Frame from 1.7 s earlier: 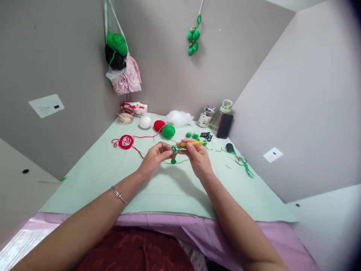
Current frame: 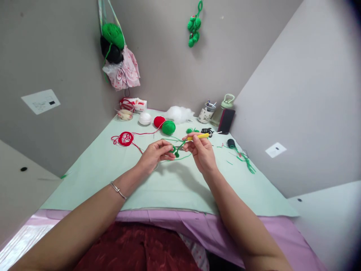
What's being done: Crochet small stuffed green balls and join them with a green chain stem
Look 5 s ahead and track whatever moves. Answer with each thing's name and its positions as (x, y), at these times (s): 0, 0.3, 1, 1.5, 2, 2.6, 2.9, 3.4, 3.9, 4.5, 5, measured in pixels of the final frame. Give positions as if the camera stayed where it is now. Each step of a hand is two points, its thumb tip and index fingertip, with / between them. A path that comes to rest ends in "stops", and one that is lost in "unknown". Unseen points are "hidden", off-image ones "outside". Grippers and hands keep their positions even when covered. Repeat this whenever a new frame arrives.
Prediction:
yellow-handled crochet hook: (198, 136) (197, 137) (195, 142) (194, 141) (193, 143) (190, 144) (196, 138) (195, 155) (201, 167) (212, 172) (229, 191)
green crocheted stem with ball: (177, 150) (176, 150) (173, 150) (175, 153) (177, 157) (174, 157) (187, 147) (188, 174) (185, 184) (197, 195) (191, 178)
left hand: (176, 146)/(171, 148) (174, 143)/(170, 147) (173, 143)/(171, 147) (177, 148)/(173, 152) (177, 152)/(174, 155) (175, 147)/(172, 148) (176, 145)/(179, 144) (158, 152)/(160, 143) (164, 132)/(181, 136) (174, 143)/(171, 169) (184, 169)/(185, 165)
right hand: (194, 135)/(189, 137) (193, 135)/(187, 138) (186, 142)/(181, 144) (186, 143)/(182, 147) (184, 146)/(180, 151) (180, 144)/(176, 146) (194, 135)/(188, 138) (193, 155)/(189, 159) (196, 166)/(191, 172) (207, 173)/(201, 179) (205, 179)/(198, 176)

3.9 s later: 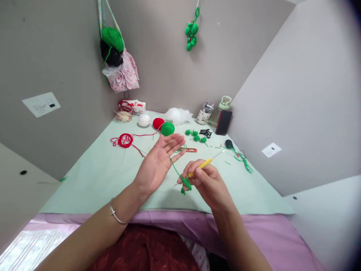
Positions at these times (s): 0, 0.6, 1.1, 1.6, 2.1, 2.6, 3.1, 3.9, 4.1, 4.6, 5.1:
yellow-handled crochet hook: (201, 167) (212, 172) (228, 190) (204, 205) (227, 190) (225, 179) (217, 185) (227, 185) (222, 181) (220, 187) (223, 188)
green crocheted stem with ball: (186, 184) (198, 195) (192, 178) (189, 175) (186, 176) (185, 181) (186, 186) (180, 184) (182, 186) (187, 183) (188, 184)
left hand: (165, 134)/(181, 138) (175, 145)/(172, 170) (185, 169)/(186, 166) (191, 171)/(188, 156) (191, 171)/(186, 153) (187, 175)/(188, 158) (194, 176)/(191, 155) (188, 182)/(194, 165) (192, 184)/(197, 167) (193, 175)/(194, 162) (193, 176)/(195, 166)
right hand: (196, 167)/(191, 173) (208, 173)/(201, 179) (205, 179)/(198, 176) (192, 184)/(187, 177) (208, 181)/(205, 176) (217, 175)/(210, 175) (200, 178)/(195, 175) (218, 181)/(211, 179) (213, 179)/(204, 177) (204, 180)/(196, 175) (207, 180)/(200, 175)

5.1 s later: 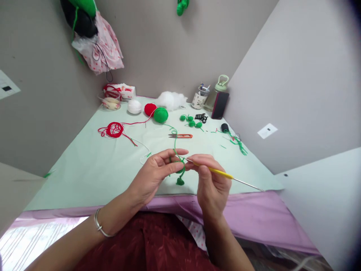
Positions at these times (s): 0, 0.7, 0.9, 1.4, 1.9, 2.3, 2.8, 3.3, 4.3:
yellow-handled crochet hook: (218, 172) (225, 175) (224, 176) (223, 175) (222, 175) (220, 170) (225, 179) (225, 176) (224, 175)
left hand: (186, 162)/(188, 152) (181, 157)/(180, 155) (181, 157)/(179, 157) (181, 158)/(181, 158) (183, 157)/(182, 160) (188, 161)/(185, 162) (187, 162)/(185, 157) (185, 161)/(180, 159) (182, 157)/(181, 161)
right hand: (201, 165)/(193, 161) (211, 167)/(203, 161) (210, 169)/(201, 163) (209, 169)/(200, 163) (206, 169)/(198, 164) (210, 165)/(199, 163) (209, 170)/(200, 164) stops

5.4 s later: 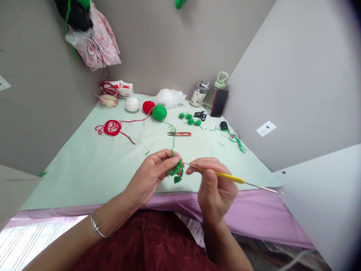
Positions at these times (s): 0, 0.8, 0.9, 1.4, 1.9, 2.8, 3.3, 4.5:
yellow-handled crochet hook: (224, 175) (216, 168) (217, 168) (222, 174) (222, 175) (218, 177) (199, 193) (195, 190)
left hand: (182, 157)/(181, 162) (188, 168)/(187, 159) (188, 168)/(187, 157) (188, 167)/(187, 159) (188, 167)/(187, 149) (184, 162)/(185, 145) (186, 164)/(184, 144) (187, 163)/(186, 145)
right hand: (207, 169)/(198, 165) (207, 164)/(197, 164) (208, 164)/(198, 164) (207, 167)/(198, 164) (206, 168)/(196, 164) (201, 168)/(195, 164) (188, 171)/(181, 164) (191, 168)/(185, 164)

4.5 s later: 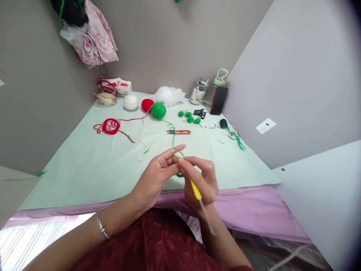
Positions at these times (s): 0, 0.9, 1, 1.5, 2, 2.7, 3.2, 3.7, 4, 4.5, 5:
yellow-handled crochet hook: (195, 188) (222, 168) (220, 162) (210, 164) (220, 165) (222, 181) (221, 174) (221, 165) (217, 170) (216, 167) (225, 170)
green crocheted stem with ball: (180, 172) (175, 167) (174, 168) (179, 171) (172, 171) (174, 173) (174, 172) (170, 174) (175, 175) (175, 177) (172, 172)
right hand: (191, 166)/(185, 161) (201, 162)/(194, 157) (204, 160)/(195, 157) (200, 158)/(191, 156) (205, 161)/(199, 159) (202, 170)/(194, 164) (196, 165)/(193, 161) (206, 162)/(202, 161) (199, 164)/(196, 163) (201, 163)/(196, 162) (200, 164)/(196, 160)

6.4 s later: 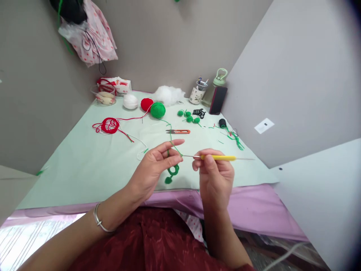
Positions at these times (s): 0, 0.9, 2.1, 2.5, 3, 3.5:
yellow-handled crochet hook: (218, 157) (170, 133) (159, 158) (159, 159) (161, 148) (175, 128)
green crocheted stem with ball: (172, 172) (152, 141) (156, 149) (156, 149) (152, 146) (151, 146)
left hand: (185, 156)/(185, 144) (161, 127)/(158, 127) (169, 143)/(174, 131) (169, 145)/(174, 133) (165, 134)/(166, 125) (166, 133)/(162, 125)

